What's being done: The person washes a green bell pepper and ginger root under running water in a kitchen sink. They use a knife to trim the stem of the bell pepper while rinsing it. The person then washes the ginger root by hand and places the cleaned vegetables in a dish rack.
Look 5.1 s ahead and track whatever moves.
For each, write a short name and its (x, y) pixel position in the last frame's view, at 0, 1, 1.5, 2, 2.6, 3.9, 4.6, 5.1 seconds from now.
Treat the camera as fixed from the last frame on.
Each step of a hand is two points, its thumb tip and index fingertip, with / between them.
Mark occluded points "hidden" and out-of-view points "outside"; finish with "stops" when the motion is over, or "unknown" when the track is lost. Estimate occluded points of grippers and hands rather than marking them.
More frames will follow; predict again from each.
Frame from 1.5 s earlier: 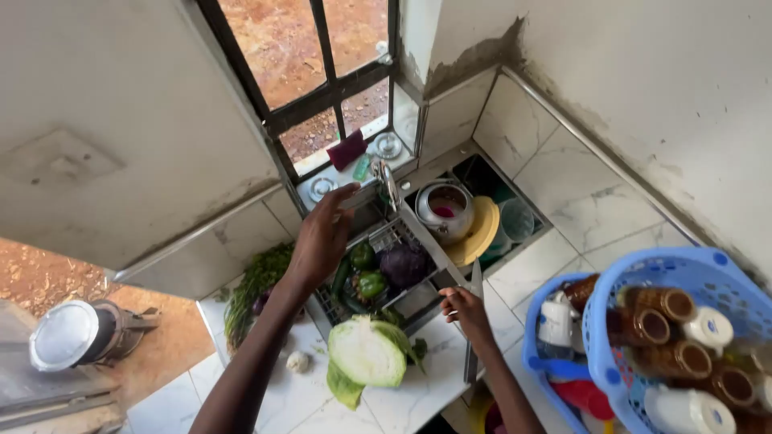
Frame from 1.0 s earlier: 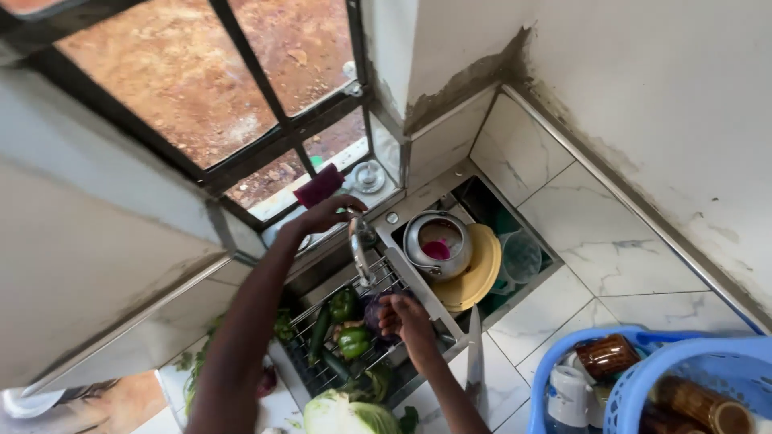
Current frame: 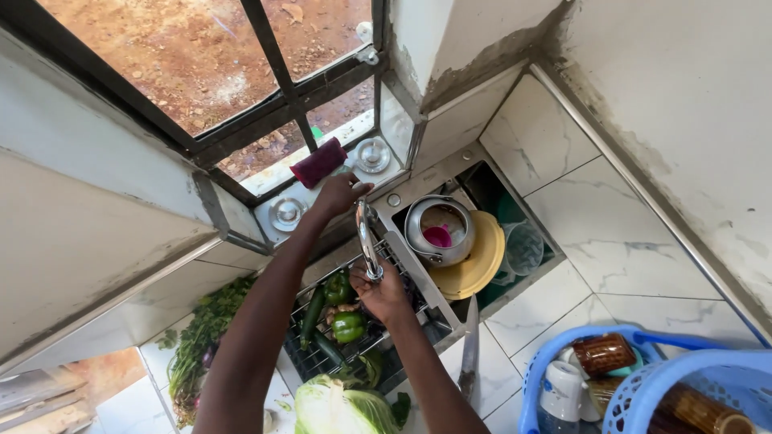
dark green bell pepper: (339, 288) (339, 288) (339, 288) (339, 288) (339, 288) (350, 284) (380, 282) (371, 285)
metal kettle: (439, 230) (441, 228) (499, 215) (461, 227) (450, 236) stops
left hand: (372, 183)/(360, 184) (361, 293)/(354, 279) (381, 313)/(381, 299) (369, 303)/(379, 299) (370, 271)/(380, 263) (334, 281)/(339, 279) (378, 255)/(380, 258) (350, 252)/(358, 250)
right hand: (366, 255)/(373, 264) (429, 257)/(429, 243) (493, 251)/(511, 237) (451, 261)/(449, 240) (402, 245)/(400, 247) (339, 295)/(355, 265) (390, 265)/(388, 260) (366, 262)/(368, 260)

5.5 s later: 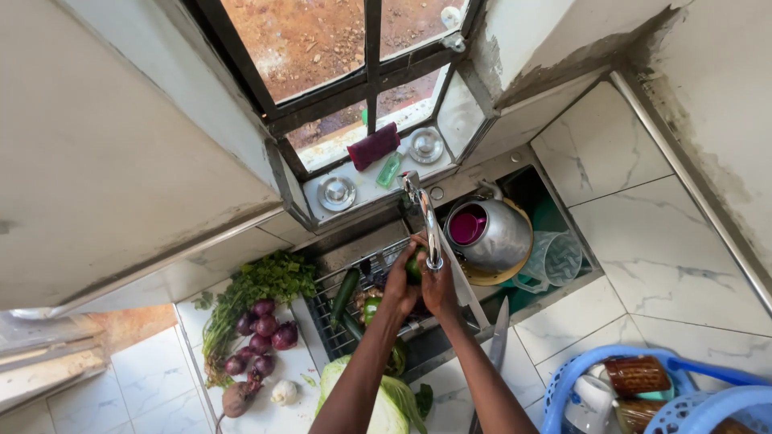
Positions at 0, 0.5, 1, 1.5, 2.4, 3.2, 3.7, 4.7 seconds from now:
large kitchen knife: (498, 344) (498, 344) (498, 344) (498, 344) (498, 344) (494, 363) (484, 361) (451, 383)
left hand: (416, 240)/(423, 241) (400, 254)/(416, 251) (408, 245)/(421, 253) (404, 254)/(421, 263) (413, 248)/(416, 254) (419, 252)/(423, 247) (400, 249)/(409, 250) (401, 258)/(415, 257)
right hand: (420, 248)/(427, 245) (408, 243)/(420, 234) (427, 267)/(437, 250) (427, 254)/(424, 242) (424, 272)/(426, 255) (471, 370)/(499, 351) (475, 368)/(471, 373) (450, 384)/(441, 364)

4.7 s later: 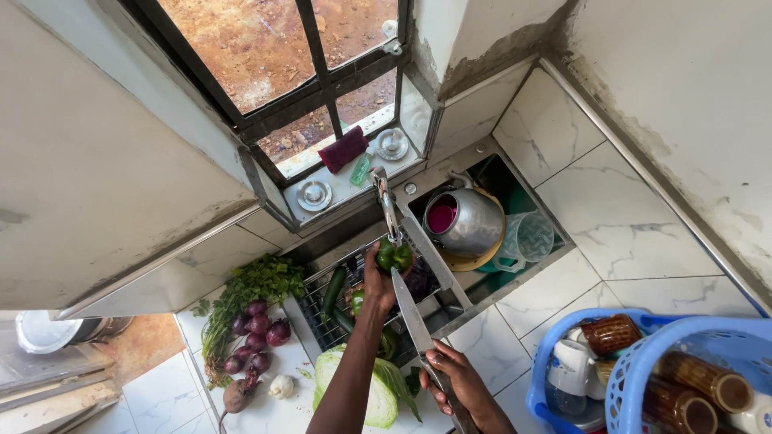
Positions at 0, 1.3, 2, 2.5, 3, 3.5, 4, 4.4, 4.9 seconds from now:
large kitchen knife: (426, 348) (428, 343) (428, 338) (431, 340) (422, 340) (435, 339) (427, 342) (426, 342) (415, 336)
right hand: (428, 352)/(422, 339) (424, 345)/(418, 326) (423, 327)/(428, 313) (429, 334)/(431, 319) (419, 333)/(419, 315) (429, 332)/(426, 311) (420, 328)/(419, 312) (422, 333)/(423, 318) (413, 323)/(414, 308)

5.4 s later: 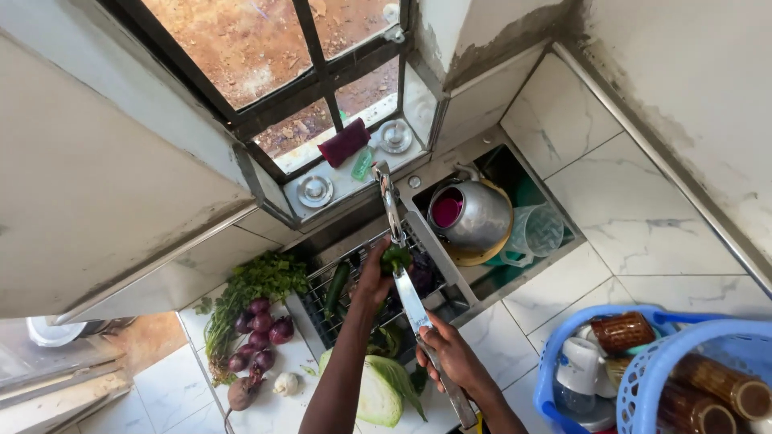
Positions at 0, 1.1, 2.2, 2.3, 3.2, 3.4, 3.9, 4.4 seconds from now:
dark green bell pepper: (396, 259) (370, 255) (397, 251) (400, 254) (399, 252) (402, 257) (395, 248) (390, 243)
large kitchen knife: (428, 341) (415, 346) (450, 292) (452, 303) (496, 309) (479, 293) stops
left hand: (388, 238)/(395, 242) (351, 247)/(369, 243) (383, 234)/(391, 240) (388, 233)/(397, 242) (395, 232)/(400, 235) (406, 225)/(401, 231) (408, 252)/(396, 236) (384, 245)/(384, 226)
right hand: (421, 328)/(420, 306) (410, 339)/(401, 329) (434, 306)/(438, 307) (441, 312)/(443, 310) (492, 316)/(507, 298) (411, 254)/(411, 229) (410, 258)/(412, 260) (393, 233)/(400, 232)

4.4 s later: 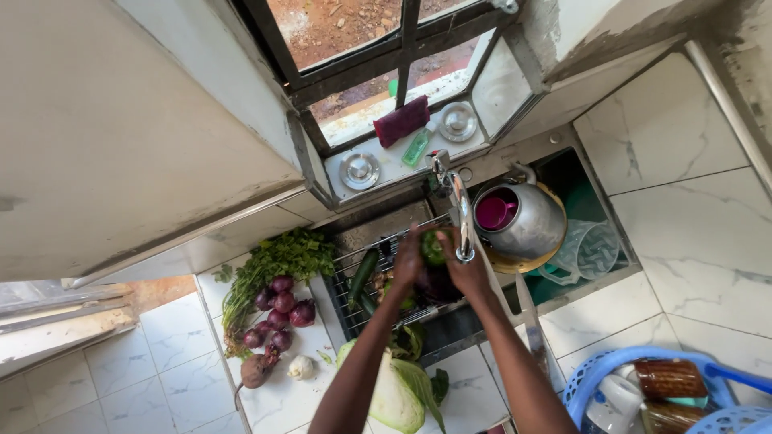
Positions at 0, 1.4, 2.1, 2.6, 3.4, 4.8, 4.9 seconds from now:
dark green bell pepper: (434, 247) (405, 257) stops
green bell pepper: (407, 299) (439, 250) (436, 260) (437, 263) (436, 272) (431, 266) (430, 266)
large kitchen knife: (533, 328) (551, 350) (506, 406) (493, 400) (500, 407) (505, 419) (500, 413)
left hand: (423, 245)/(425, 223) (423, 226)/(438, 233) (425, 237)/(443, 243) (424, 244)/(435, 249) (432, 252)/(436, 249) (414, 252)/(426, 241) (414, 250)/(424, 239)
right hand: (438, 236)/(443, 233) (519, 357)/(527, 332) (471, 377)/(466, 339) (461, 366)/(456, 330) (463, 364)/(460, 327) (465, 380)/(462, 339) (463, 377)/(460, 337)

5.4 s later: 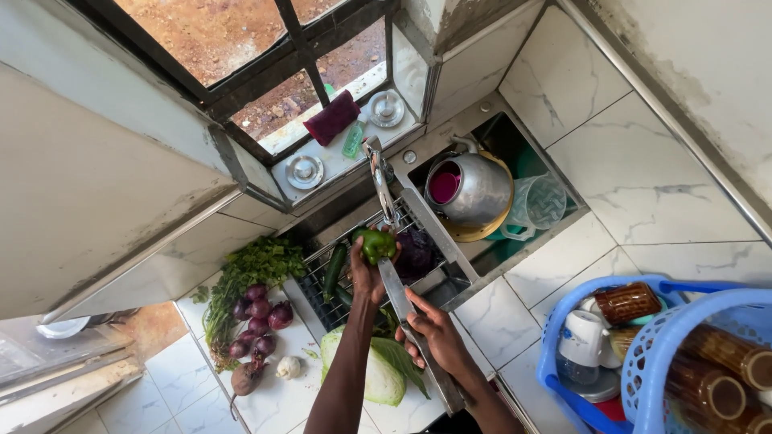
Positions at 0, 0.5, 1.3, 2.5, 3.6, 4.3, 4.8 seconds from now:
left hand: (360, 239)/(374, 228) (365, 215)/(373, 220) (364, 223)/(378, 222) (371, 233)/(378, 224) (372, 216)/(376, 218) (371, 219)/(376, 221) (377, 229)/(380, 225)
right hand: (409, 315)/(407, 285) (416, 324)/(414, 293) (420, 326)/(418, 294) (413, 307)/(411, 281) (423, 314)/(414, 282) (421, 315)/(418, 282) (416, 304)/(411, 277)

